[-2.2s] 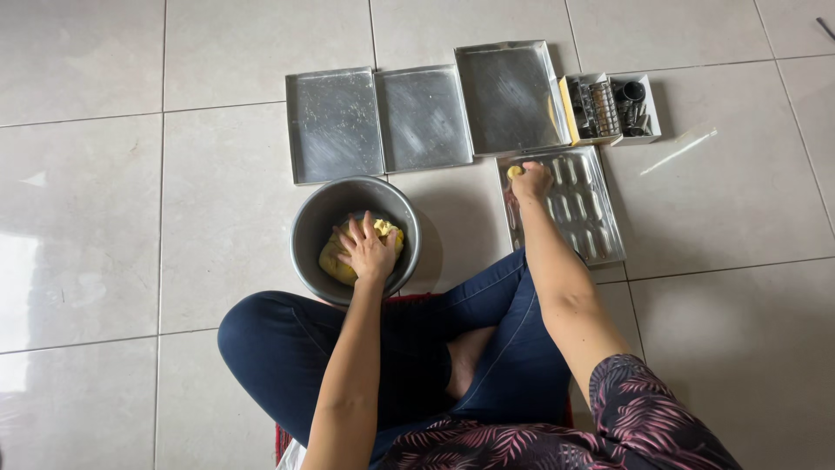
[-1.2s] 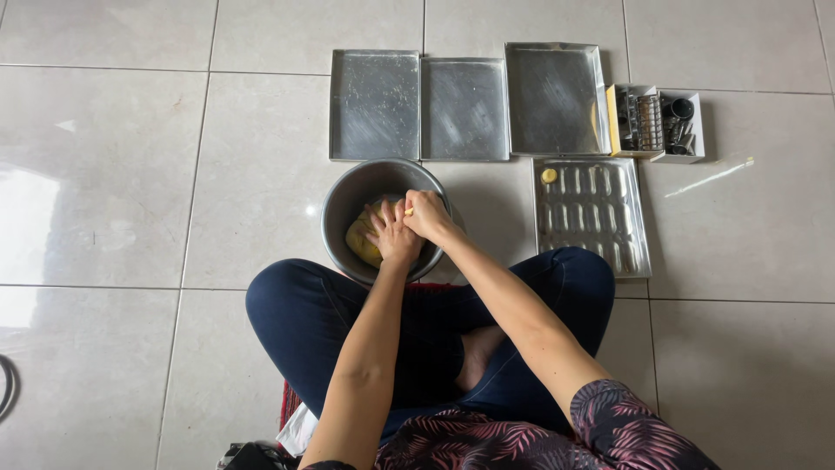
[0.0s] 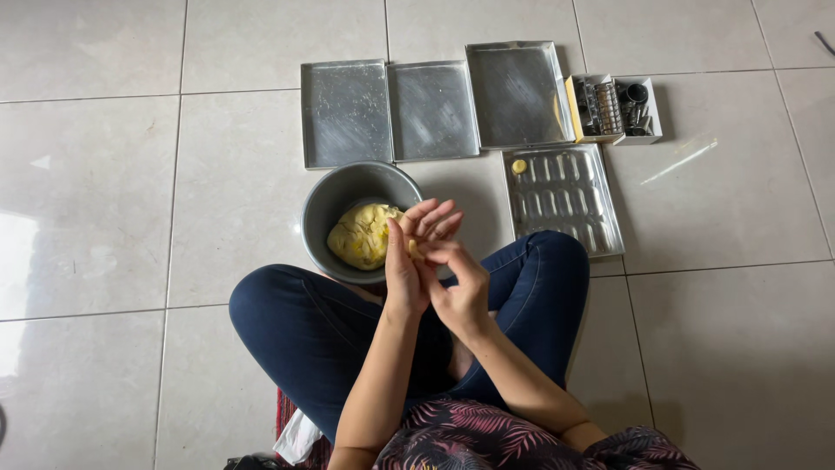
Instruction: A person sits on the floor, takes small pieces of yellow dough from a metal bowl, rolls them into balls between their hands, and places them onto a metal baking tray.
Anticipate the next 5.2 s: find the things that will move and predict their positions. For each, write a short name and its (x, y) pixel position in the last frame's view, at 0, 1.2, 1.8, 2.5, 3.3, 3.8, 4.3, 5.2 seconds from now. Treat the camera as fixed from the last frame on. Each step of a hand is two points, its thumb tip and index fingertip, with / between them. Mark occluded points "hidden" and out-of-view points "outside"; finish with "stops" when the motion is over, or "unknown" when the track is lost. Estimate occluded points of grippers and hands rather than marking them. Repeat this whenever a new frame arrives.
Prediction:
small yellow dough ball: (412, 247) hidden (478, 312) (470, 296) (462, 278) (461, 279) (461, 281) hidden
left hand: (388, 220)/(434, 202) (392, 288)/(451, 195) (425, 299)/(478, 209) (422, 267)/(483, 200) (387, 258)/(447, 180) (403, 256)/(461, 184) (388, 261)/(443, 186) (394, 244)/(448, 188)
right hand: (412, 261)/(418, 246) (440, 437)/(432, 310) (466, 396)/(493, 239) (461, 409)/(473, 253) (440, 345)/(448, 214) (430, 365)/(437, 233) (436, 340)/(447, 215) (417, 375)/(420, 241)

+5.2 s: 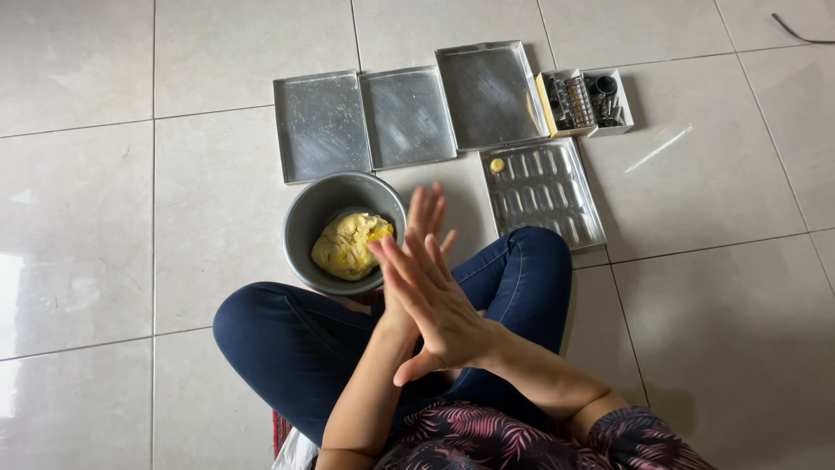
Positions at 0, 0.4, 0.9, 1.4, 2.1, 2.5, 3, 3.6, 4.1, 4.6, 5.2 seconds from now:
small yellow dough ball: hidden hidden (452, 273) hidden hidden (425, 279) hidden hidden hidden hidden (431, 251)
left hand: (364, 252)/(418, 192) (352, 248)/(404, 182) (387, 269)/(434, 196) (358, 249)/(410, 187) (354, 244)/(405, 183) (357, 242)/(412, 181) (397, 234)/(432, 190) (366, 241)/(425, 183) (364, 228)/(419, 178) (365, 225)/(423, 180) (374, 205)/(441, 169)
right hand: (396, 380)/(390, 247) (398, 365)/(394, 241) (426, 308)/(432, 189) (399, 366)/(389, 238) (397, 361)/(390, 235) (409, 337)/(403, 216) (404, 340)/(398, 213) (406, 316)/(410, 200) (398, 357)/(384, 233) (404, 303)/(406, 192) (436, 279)/(434, 253)

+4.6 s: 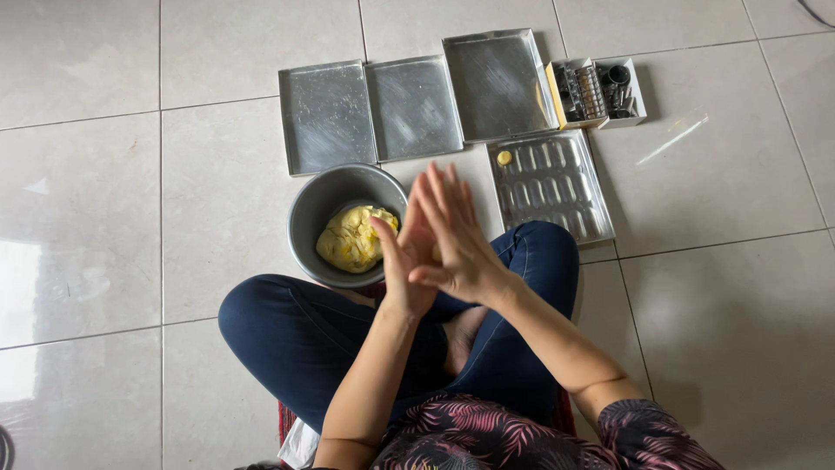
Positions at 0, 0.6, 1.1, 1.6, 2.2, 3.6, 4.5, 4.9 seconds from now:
small yellow dough ball: hidden (433, 246) (533, 154) (522, 158) stops
left hand: (366, 221)/(426, 174) (375, 200)/(444, 164) (368, 209)/(417, 185) (363, 208)/(407, 187) (363, 209)/(407, 189) (340, 218)/(382, 192) (372, 244)/(343, 210) (372, 224)/(341, 208)
right hand: (404, 300)/(408, 187) (437, 275)/(436, 249) (532, 155)/(535, 150) (520, 155)/(523, 152) (534, 170)/(524, 152) (537, 178)/(528, 155) (370, 229)/(364, 210) (371, 222)/(369, 214)

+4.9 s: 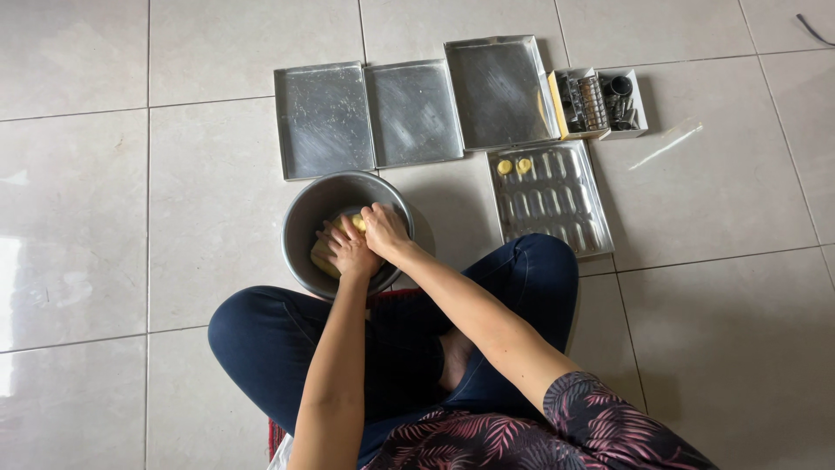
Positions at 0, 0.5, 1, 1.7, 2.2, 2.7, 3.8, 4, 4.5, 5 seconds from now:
small yellow dough ball: hidden (374, 236) (376, 239) (420, 227) hidden hidden (453, 346) (453, 342) (453, 335) hidden
left hand: (371, 233)/(339, 215) (379, 234)/(345, 214) (385, 244)/(348, 214) (378, 216)/(383, 199) (396, 236)/(411, 216) (426, 232)/(443, 226) (396, 324)/(446, 233) (339, 322)/(394, 217) (385, 330)/(433, 230) (352, 305)/(404, 215)
right hand: (369, 229)/(368, 221) (376, 241)/(378, 238) (376, 247)/(378, 243) (411, 241)/(419, 224) (453, 293)/(428, 285) (406, 412)/(400, 286) (458, 430)/(449, 288) (416, 411)/(407, 285) (441, 389)/(447, 243) (408, 445)/(393, 298)

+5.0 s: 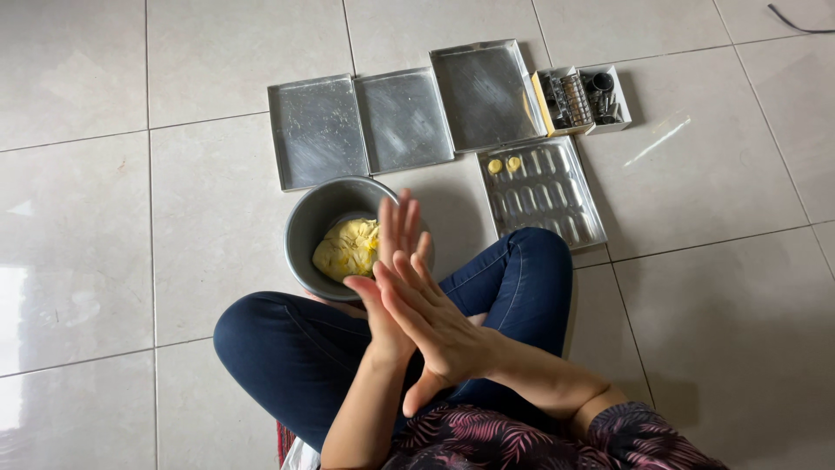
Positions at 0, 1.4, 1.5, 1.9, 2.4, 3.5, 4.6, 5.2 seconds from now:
left hand: (350, 286)/(396, 203) (364, 296)/(404, 206) (338, 293)/(380, 201) (354, 282)/(395, 197) (384, 288)/(431, 211) (373, 272)/(423, 200) (371, 264)/(417, 190) (392, 257)/(426, 198)
right hand: (409, 418)/(388, 278) (430, 425)/(412, 290) (410, 393)/(393, 269) (412, 385)/(396, 259) (442, 369)/(427, 231) (429, 363)/(419, 226) (429, 338)/(422, 217) (428, 397)/(406, 280)

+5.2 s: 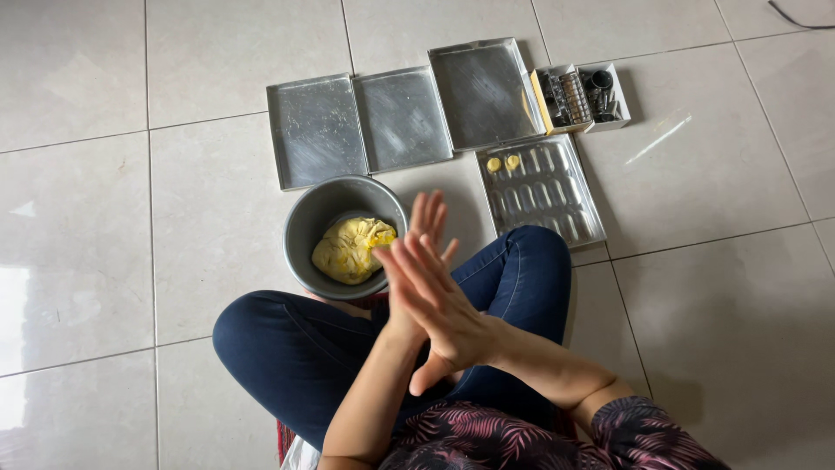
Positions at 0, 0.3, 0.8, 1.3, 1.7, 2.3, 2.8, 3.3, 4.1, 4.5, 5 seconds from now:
small yellow dough ball: hidden hidden hidden hidden hidden hidden hidden (432, 266) (550, 162) (538, 159) (536, 159)
left hand: (386, 254)/(421, 196) (370, 256)/(415, 193) (363, 251)/(405, 190) (351, 258)/(397, 184) (350, 262)/(397, 192) (392, 236)/(433, 192) (365, 237)/(425, 188) (379, 207)/(448, 174) (378, 220)/(421, 199) (372, 216)/(412, 196) (367, 216)/(407, 196)
right hand: (422, 393)/(399, 276) (431, 361)/(415, 227) (409, 387)/(388, 264) (415, 356)/(400, 234) (412, 340)/(405, 217) (408, 383)/(378, 271) (411, 342)/(398, 235) (448, 290)/(441, 255) (547, 160)/(552, 149) (536, 170)/(538, 149) (544, 176)/(539, 150)

